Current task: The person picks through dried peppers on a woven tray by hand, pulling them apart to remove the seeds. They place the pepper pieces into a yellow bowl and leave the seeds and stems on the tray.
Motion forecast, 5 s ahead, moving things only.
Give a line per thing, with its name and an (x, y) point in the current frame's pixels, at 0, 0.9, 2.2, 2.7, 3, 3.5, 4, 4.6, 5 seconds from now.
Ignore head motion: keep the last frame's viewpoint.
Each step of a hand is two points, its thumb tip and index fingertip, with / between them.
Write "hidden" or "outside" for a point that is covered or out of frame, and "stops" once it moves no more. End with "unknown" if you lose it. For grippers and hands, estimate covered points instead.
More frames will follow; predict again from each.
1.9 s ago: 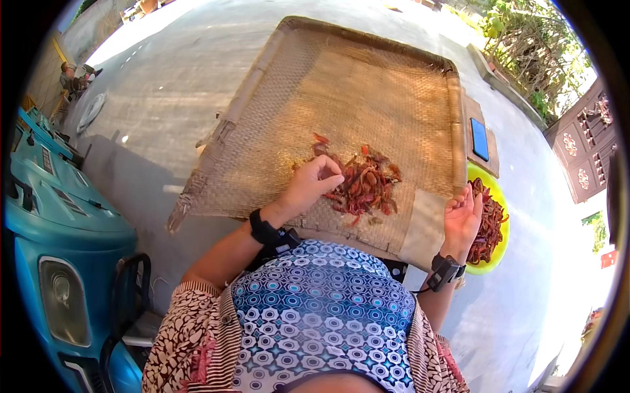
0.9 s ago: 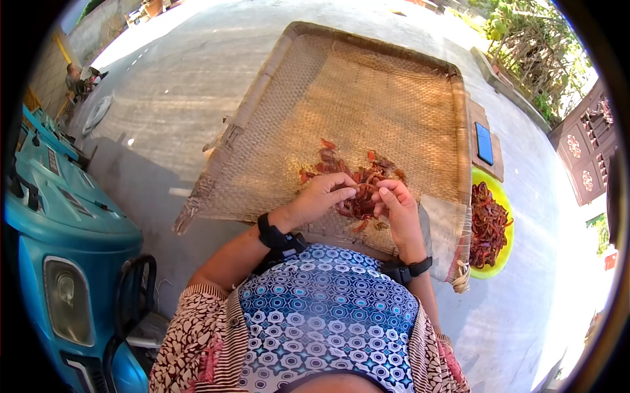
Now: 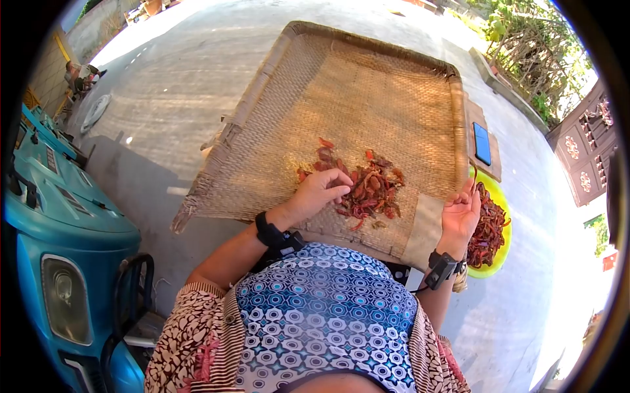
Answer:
left hand: (348, 190)/(349, 186) (347, 190)/(346, 183) (351, 200)/(348, 195) (350, 198)/(350, 191) (349, 199)/(350, 195) (346, 203)/(348, 197) stops
right hand: (477, 192)/(470, 179) (359, 202)/(355, 196) (354, 207)/(351, 206) (359, 204)/(357, 202) (363, 200)/(360, 199) (367, 197)/(363, 196) (368, 197)/(363, 196) unknown

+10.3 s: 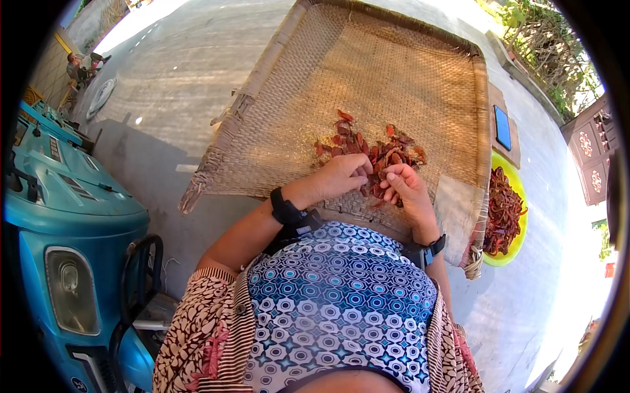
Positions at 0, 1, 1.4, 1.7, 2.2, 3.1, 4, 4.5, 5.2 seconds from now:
left hand: (366, 180)/(368, 173) (367, 182)/(369, 173) (366, 180)/(368, 173) (366, 181)/(368, 173) (366, 181)/(369, 172) (365, 175)/(369, 169) (375, 181)/(373, 174) (367, 199)/(382, 188) (371, 177)/(374, 169)
right hand: (390, 173)/(385, 173) (391, 173)/(385, 173) (391, 174)/(385, 172) (390, 174)/(385, 173) (390, 173)/(385, 172) (390, 174)/(385, 173) (401, 171)/(397, 168) (486, 174)/(483, 169) (384, 183)/(381, 175)

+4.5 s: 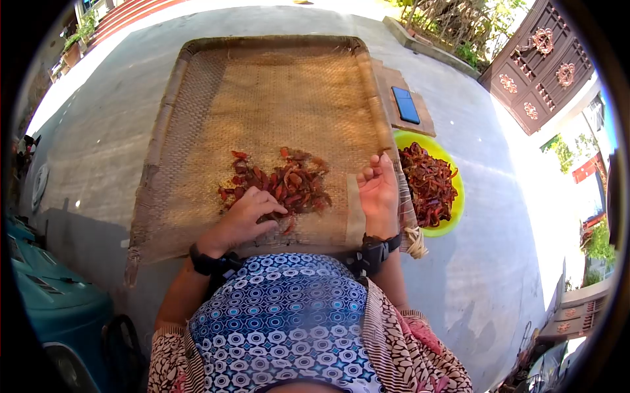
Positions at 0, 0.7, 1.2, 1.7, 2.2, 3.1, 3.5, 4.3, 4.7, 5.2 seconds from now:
red dried pepper piece: hidden (274, 198) (276, 205) (330, 172) hidden hidden hidden hidden hidden hidden
small dark red pepper piece: hidden hidden hidden hidden hidden (289, 209) (277, 203) hidden hidden hidden
left hand: (275, 226)/(285, 212) (270, 206)/(271, 197) (276, 214)/(276, 204) (269, 204)/(269, 197) (269, 205)/(268, 199) (269, 206)/(267, 200) (272, 209)/(271, 199) (277, 233)/(283, 218) (274, 222)/(273, 215) (270, 215)/(270, 209)
right hand: (387, 158)/(382, 155) (281, 208)/(279, 200) (283, 203)/(281, 201) (341, 168)/(339, 168) (425, 170)/(418, 159) (294, 214)/(290, 204) (285, 210)/(284, 202) (422, 161)/(414, 152) (344, 170)/(340, 165) (296, 198)/(295, 190)

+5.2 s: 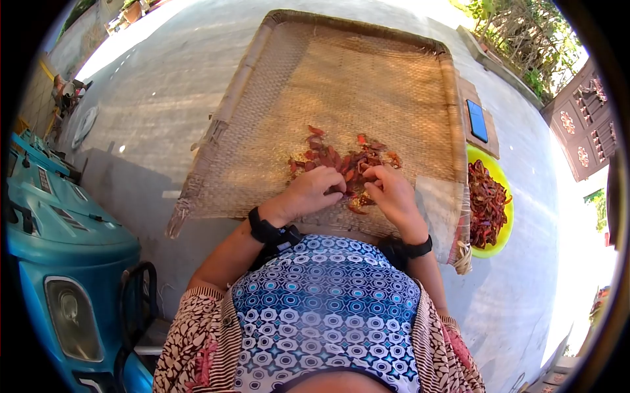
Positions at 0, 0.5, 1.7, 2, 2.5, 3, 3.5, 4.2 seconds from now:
dark red dried pepper: hidden hidden (347, 186) (345, 188) (345, 189) (347, 186) (347, 186) (474, 169)
right hand: (370, 186)/(370, 178) (375, 191)/(372, 182) (359, 193)/(354, 183) (355, 197)/(350, 187) (354, 196)/(350, 186) (354, 194)/(351, 182) (352, 193)/(350, 182) (476, 173)/(480, 168)

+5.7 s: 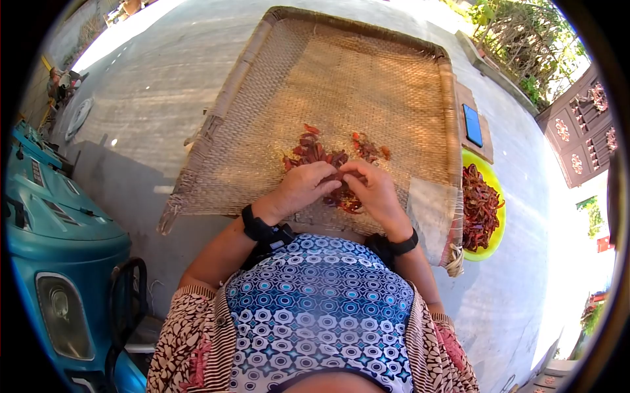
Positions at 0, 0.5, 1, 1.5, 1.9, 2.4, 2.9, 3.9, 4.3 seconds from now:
reddish-brown dried pepper piece: (340, 175) (383, 159) hidden hidden hidden hidden hidden hidden hidden
right hand: (346, 178)/(344, 171) (392, 164)/(389, 157) (463, 176)/(460, 171) (384, 168)/(382, 161) (371, 178)/(372, 164) (373, 177)/(378, 165) (363, 180)/(368, 174) (361, 183)/(361, 176) (360, 183)/(360, 175)

